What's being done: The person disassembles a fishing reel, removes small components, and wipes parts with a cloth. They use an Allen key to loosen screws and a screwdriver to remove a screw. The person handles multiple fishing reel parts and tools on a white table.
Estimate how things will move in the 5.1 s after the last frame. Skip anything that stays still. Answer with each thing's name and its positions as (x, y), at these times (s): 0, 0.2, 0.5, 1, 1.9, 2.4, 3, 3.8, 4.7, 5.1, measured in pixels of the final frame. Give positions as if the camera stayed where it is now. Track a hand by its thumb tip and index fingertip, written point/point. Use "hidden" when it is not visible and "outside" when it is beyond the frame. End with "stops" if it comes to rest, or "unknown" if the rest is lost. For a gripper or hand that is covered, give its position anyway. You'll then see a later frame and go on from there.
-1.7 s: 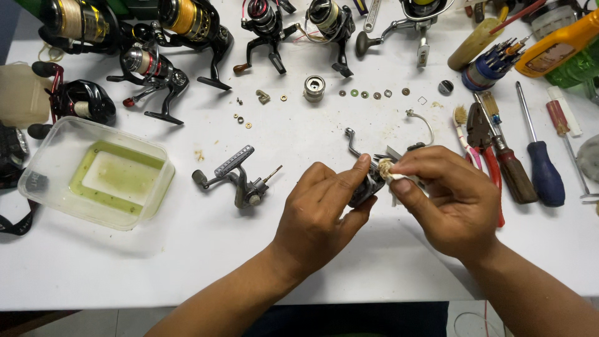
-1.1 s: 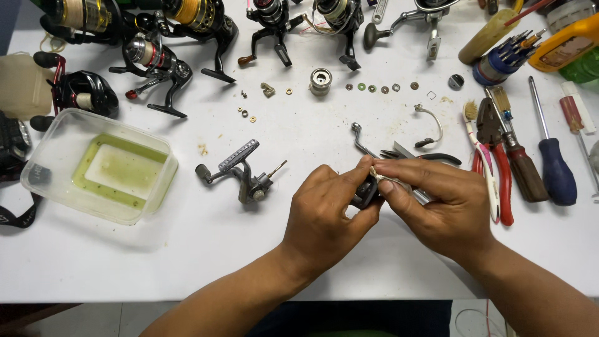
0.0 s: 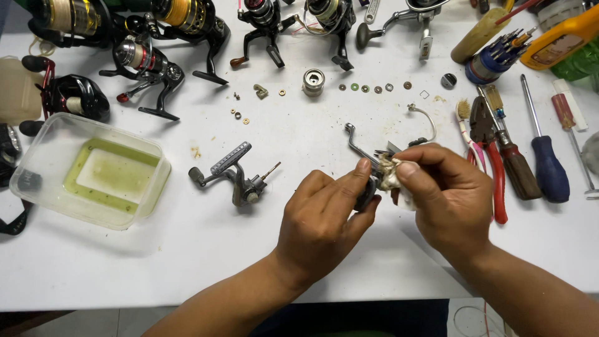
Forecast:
grey reel rotor: (366, 192) (363, 193) (362, 187) (360, 179) (372, 179) (372, 187) (372, 184) (365, 176) (382, 199) (373, 202)
stained white cloth: (391, 176) (381, 178) (378, 169) (386, 178) (426, 159) (403, 182) (395, 170) (433, 201) (405, 206) (400, 210)
left hand: (377, 188)/(364, 161) (377, 190)/(363, 158) (376, 190)/(379, 171) (373, 190)/(366, 158) (358, 192)/(372, 145) (377, 207)/(383, 164) (365, 199)/(377, 155) (352, 191)/(373, 149) (385, 232)/(389, 169) (388, 225)/(374, 182)
right hand: (399, 168)/(395, 163) (397, 175)/(400, 160) (388, 165)/(384, 158) (385, 174)/(392, 163) (431, 170)/(446, 147) (386, 188)/(399, 175) (406, 181)/(395, 172) (450, 182)/(442, 176) (415, 195)/(409, 185) (412, 196)/(405, 189)

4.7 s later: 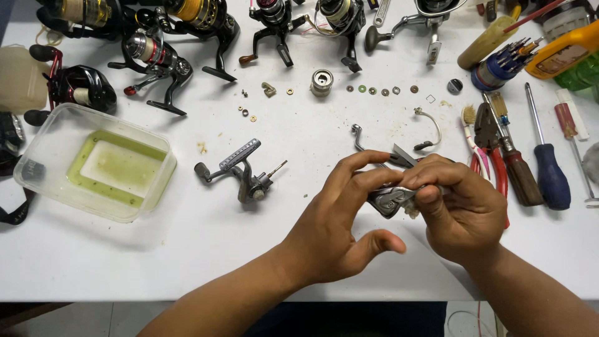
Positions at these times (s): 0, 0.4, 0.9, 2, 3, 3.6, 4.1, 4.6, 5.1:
grey reel rotor: (390, 200) (381, 203) (375, 204) (370, 197) (366, 192) (365, 192) (365, 193) (369, 197) (369, 197)
stained white cloth: (412, 208) (407, 212) (402, 220) (407, 225) (408, 230) (422, 197) (415, 211) (409, 207) (409, 208)
left hand: (395, 232)/(398, 171) (396, 226)/(382, 183) (387, 220)/(377, 194) (382, 214)/(374, 180) (378, 208)/(368, 175) (344, 181)/(378, 175) (337, 168)/(383, 177) (344, 171)/(382, 180) (339, 171)/(376, 175)
right hand: (423, 197)/(416, 188) (420, 198)/(412, 191) (408, 207)/(400, 197) (411, 209)/(407, 191) (406, 209)/(400, 192) (439, 173)/(426, 158) (419, 196)/(414, 176) (409, 191)/(409, 170) (409, 188)/(409, 170)

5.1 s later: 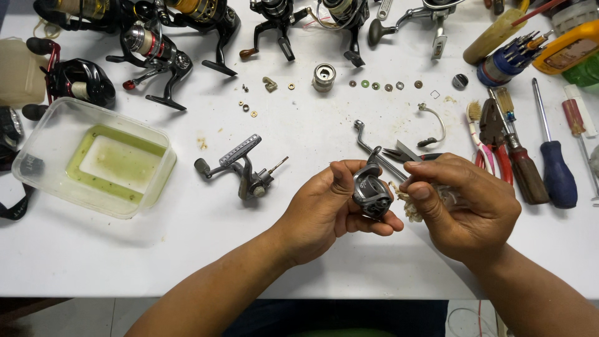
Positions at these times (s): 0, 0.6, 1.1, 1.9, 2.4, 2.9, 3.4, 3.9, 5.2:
grey reel rotor: (372, 193) (368, 180) (358, 179) (376, 216) (382, 218) (366, 196) (372, 201) (375, 194) (302, 83)
stained white cloth: (413, 204) (399, 189) (382, 183) (416, 201) (407, 200) (399, 209) (387, 207) (419, 191) (455, 166)
left hand: (342, 166)/(379, 170) (347, 165)/(371, 136) (352, 180)/(350, 170) (411, 275)/(378, 202) (414, 255)/(376, 203) (394, 222)/(366, 172) (396, 235)/(383, 173) (375, 224)/(387, 173) (326, 103)/(311, 48)
right hand: (413, 185)/(413, 166) (412, 190)/(418, 184) (384, 193)/(389, 181) (423, 211)/(424, 186) (410, 213)/(420, 200) (399, 203)/(402, 191) (402, 214)/(398, 203) (430, 197)/(426, 186) (451, 162)/(454, 148)

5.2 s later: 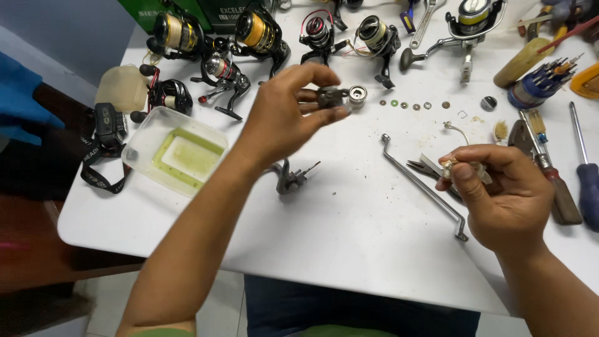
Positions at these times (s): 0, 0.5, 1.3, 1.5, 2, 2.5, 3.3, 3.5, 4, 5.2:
grey reel rotor: (329, 97) (318, 118) (310, 114) stops
stained white cloth: (463, 173) (457, 169) (465, 163) (466, 159) (451, 143) (472, 138) (474, 145) (474, 147) (475, 153) (475, 153)
grey reel body with shaft and crank: (286, 177) (286, 177) (286, 177) (286, 177) (286, 177) (288, 174) (375, 128) (362, 126) (366, 131) (389, 162)
left hand: (349, 114)/(339, 72) (317, 125)/(311, 109) (275, 112)/(278, 106) (279, 124)/(288, 121) (252, 127)/(271, 124) (298, 190)/(282, 159) (392, 162)/(377, 106) (374, 154)/(359, 108) (372, 149)/(361, 110) (379, 181)/(394, 130)
right hand: (458, 168)/(463, 157) (445, 171)/(450, 158) (454, 158)/(460, 148) (454, 155)/(460, 146) (445, 147)/(450, 128) (464, 143)/(464, 122) (405, 150)/(411, 128) (435, 122)/(435, 120) (453, 121)/(455, 118) (406, 178)/(415, 166)

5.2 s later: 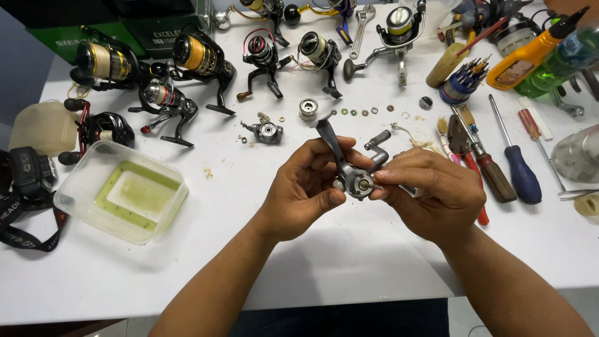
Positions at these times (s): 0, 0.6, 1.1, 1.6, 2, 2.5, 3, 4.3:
grey reel body with shaft and crank: (352, 174) (328, 153) (310, 155) (311, 156) (327, 170) (347, 197) (352, 198) (355, 170)
left hand: (346, 195)/(351, 142) (326, 169)/(329, 129) (309, 154)/(310, 130) (312, 156)/(313, 133) (320, 168)/(322, 147) (349, 220)/(355, 186) (354, 220)/(358, 188) (336, 181)/(353, 167)
right hand: (371, 188)/(378, 175) (466, 110)/(475, 96) (492, 118)/(493, 115) (476, 122)/(486, 124) (513, 87)/(521, 88) (532, 205)/(525, 194) (536, 214)/(519, 206) (363, 190)/(362, 188)

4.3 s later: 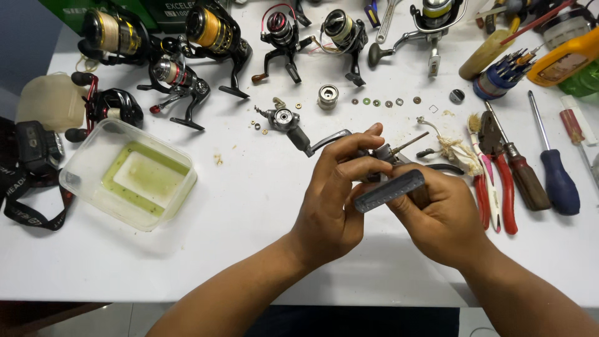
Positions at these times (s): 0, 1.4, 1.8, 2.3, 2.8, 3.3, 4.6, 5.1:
left hand: (361, 180)/(383, 166) (363, 166)/(363, 180) (359, 160)/(363, 172) (369, 162)/(377, 157) (369, 164)/(368, 162) (369, 165)/(367, 155) (370, 166)/(374, 164) (369, 164)/(374, 164)
right hand: (386, 189)/(385, 187) (394, 172)/(392, 164) (406, 162)/(401, 141) (401, 168)/(408, 139) (392, 172)/(407, 146) (394, 165)/(403, 140) (397, 170)/(402, 157) (396, 175)/(404, 154)

